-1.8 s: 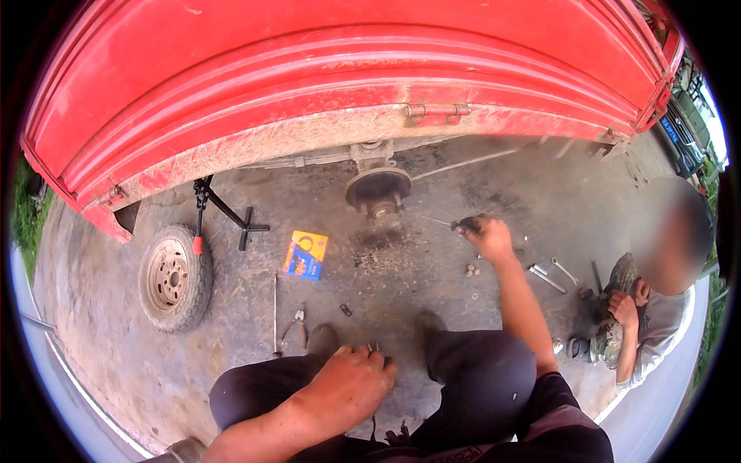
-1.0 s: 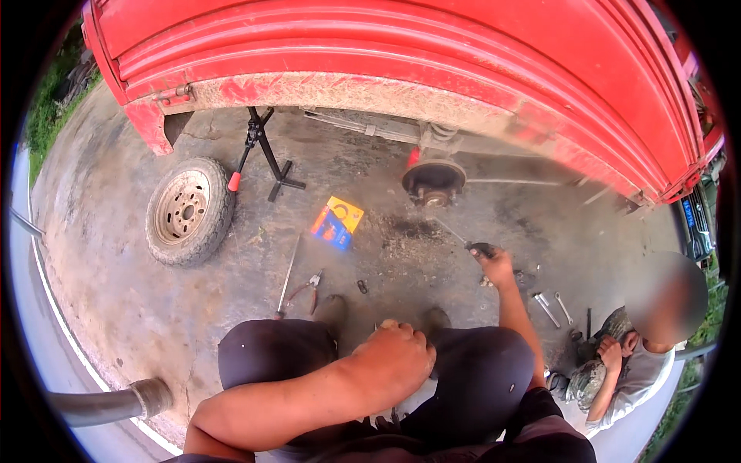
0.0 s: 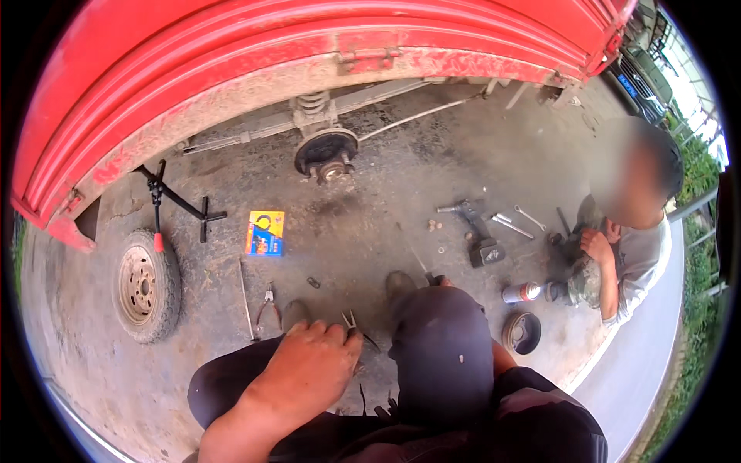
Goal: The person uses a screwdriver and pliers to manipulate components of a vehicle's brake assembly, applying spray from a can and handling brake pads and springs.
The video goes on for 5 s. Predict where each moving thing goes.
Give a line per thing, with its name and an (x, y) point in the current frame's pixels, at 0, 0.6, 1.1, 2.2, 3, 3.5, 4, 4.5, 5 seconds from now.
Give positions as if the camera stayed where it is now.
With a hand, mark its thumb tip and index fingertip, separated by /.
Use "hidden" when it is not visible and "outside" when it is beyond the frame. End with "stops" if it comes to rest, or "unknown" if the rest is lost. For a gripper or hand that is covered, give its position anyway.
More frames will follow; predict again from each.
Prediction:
aerosol spray can: (521, 293) (532, 290) (563, 223) (283, 243) (290, 256) (289, 261) (345, 217) (348, 213) (355, 220)
left hand: (344, 367)/(345, 344) (385, 354)/(386, 343) (366, 339)/(360, 334) (347, 378)/(346, 371) (350, 378)/(349, 374) (344, 378)/(342, 375) (343, 375)/(341, 371) stops
right hand: (427, 283)/(432, 278) (514, 292)/(538, 284) (567, 208)/(589, 174) (321, 230)/(313, 189) (326, 241)/(315, 203) (329, 245)/(324, 201) (356, 203)/(370, 161) (355, 202)/(369, 162) (361, 203)/(379, 165)

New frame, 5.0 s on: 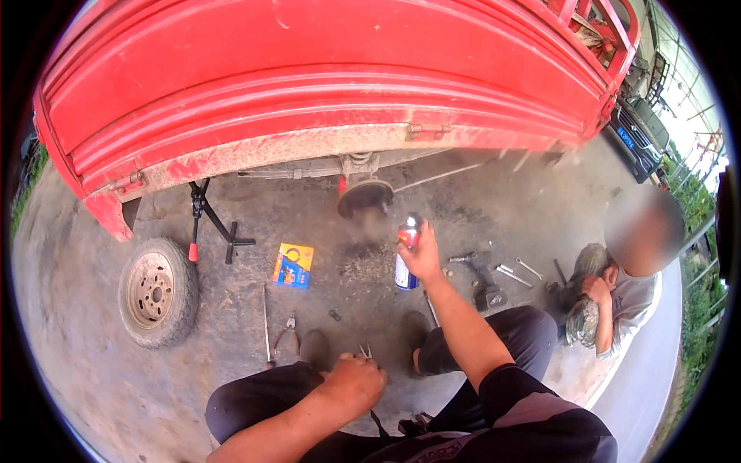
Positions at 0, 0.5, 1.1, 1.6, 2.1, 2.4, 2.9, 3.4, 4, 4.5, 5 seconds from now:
aerosol spray can: (408, 252) (414, 253) (408, 249) (408, 245) (380, 261) (372, 255) (370, 266) (384, 299) (528, 314) (518, 330) (521, 324)
left hand: (374, 383)/(372, 380) (373, 384)/(369, 377) (372, 382)/(371, 378) (374, 381)/(372, 378) (380, 384)/(375, 381) (379, 383)/(374, 380) (378, 385)/(374, 380) (378, 386)/(374, 382) (385, 389)/(383, 378) (327, 359)/(320, 345) (292, 280)/(277, 269)
right hand: (399, 244)/(417, 214) (424, 229)/(432, 221) (410, 229)/(423, 214) (398, 239)/(418, 208) (369, 258)/(387, 223) (358, 256)/(373, 220) (359, 266)/(367, 232) (381, 300)/(378, 260) (517, 319)/(532, 302) (513, 328)/(528, 316) (541, 339)/(552, 328)

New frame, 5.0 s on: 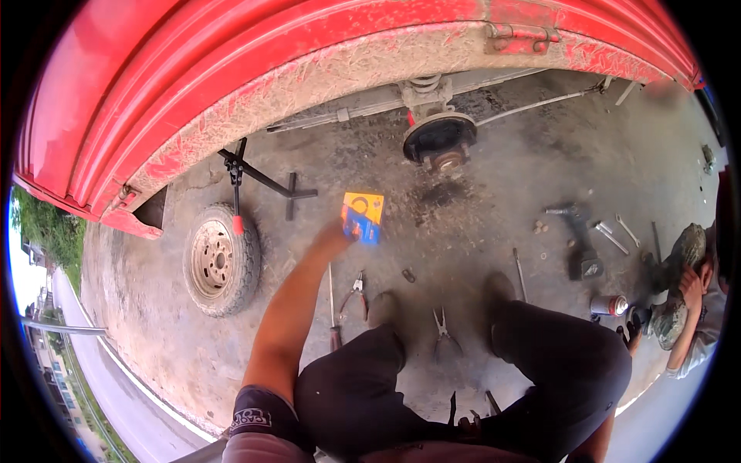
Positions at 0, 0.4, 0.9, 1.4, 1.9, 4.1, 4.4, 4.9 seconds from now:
blue and yellow brake shoe box: (362, 218) (362, 218) (366, 220) (378, 244) (492, 310) (484, 331) (475, 308) (462, 291)
left hand: (356, 237)/(339, 225) (365, 235)/(351, 230) (393, 242)/(350, 220) (369, 255)/(360, 233) (477, 360)/(429, 269) (483, 349)/(471, 284) (467, 321)/(467, 264) (416, 289)/(401, 241)
right hand: (624, 328)/(638, 316) (664, 285)/(673, 259) (644, 283)/(658, 256) (573, 309)/(579, 256) (507, 326)/(510, 271) (462, 307)/(439, 306) (476, 307)/(453, 299) (489, 296)/(491, 288)

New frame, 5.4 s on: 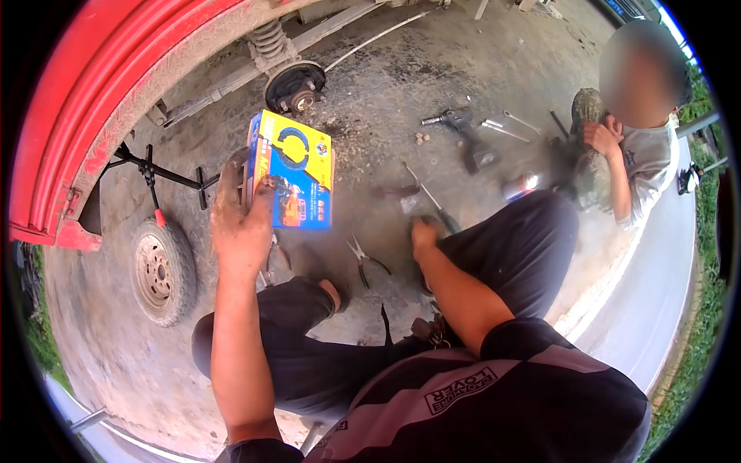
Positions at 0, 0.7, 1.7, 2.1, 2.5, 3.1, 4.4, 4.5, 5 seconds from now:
blue and yellow brake shoe box: (292, 171) (404, 184) (377, 182) (349, 182) (345, 196) (379, 207) (255, 182) (197, 209) (246, 250)
left hand: (265, 188)/(248, 159) (331, 233)/(335, 190) (380, 181)/(348, 144) (351, 175)/(317, 140) (352, 178)/(306, 137) (384, 179)/(356, 167) (248, 147)/(222, 162) (180, 179)/(176, 185) (232, 238)/(239, 241)
right hand: (411, 216)/(408, 215) (363, 194)/(334, 197) (427, 181)/(412, 174) (405, 178)/(399, 169) (415, 190)/(402, 179) (421, 197)/(403, 180) (410, 216)/(380, 203) (397, 222)/(378, 217) (376, 224)/(374, 228)

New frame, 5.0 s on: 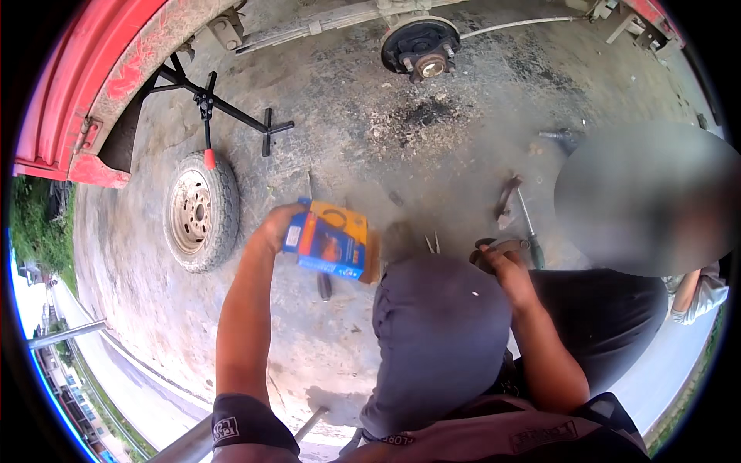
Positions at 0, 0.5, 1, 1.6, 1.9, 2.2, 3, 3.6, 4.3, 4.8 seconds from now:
blue and yellow brake shoe box: (330, 240) outside outside outside outside outside outside hidden hidden hidden
curved brake shoe: (496, 255) (484, 256) (492, 268) (480, 275) (455, 262) (445, 239) (405, 276) (461, 268) hidden hidden
small clear plastic bag of springs: (506, 219) (506, 219) (506, 219) (506, 219) (506, 219) (506, 219) (506, 219) (550, 177) hidden hidden
left hand: (299, 195)/(306, 200) (358, 177)/(366, 174) (251, 265)/(252, 251) (494, 275)/(482, 236) (472, 227)/(464, 215) (430, 183)/(427, 177) (405, 212)/(393, 185) (489, 216)/(483, 219) (491, 212)/(488, 207) (495, 217)/(494, 219)
right hand: (488, 245)/(482, 247) (478, 242)/(471, 242) (495, 247)/(492, 251) (479, 280)/(477, 259) (479, 289)/(491, 256) (545, 223)/(536, 217) (512, 217)/(518, 215) (549, 194)/(551, 181) (564, 194)/(557, 171) (515, 226)/(513, 216)

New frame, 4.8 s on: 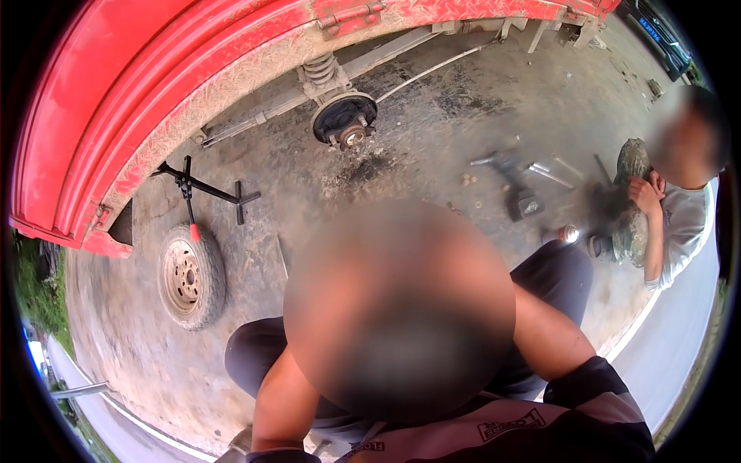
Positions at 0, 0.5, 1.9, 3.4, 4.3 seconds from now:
curved brake shoe: hidden hidden (401, 309) (373, 285) (332, 272)
small clear plastic bag of springs: hidden hidden (398, 260) (397, 236) (415, 237)
left hand: (394, 252)/(397, 253) (378, 261)/(382, 259) (403, 277)/(395, 270) (369, 255)/(363, 250) (332, 255)/(326, 240)
right hand: (404, 256)/(405, 248) (395, 266)/(397, 255) (407, 265)/(397, 255) (446, 220)/(430, 218) (422, 238)/(420, 239)

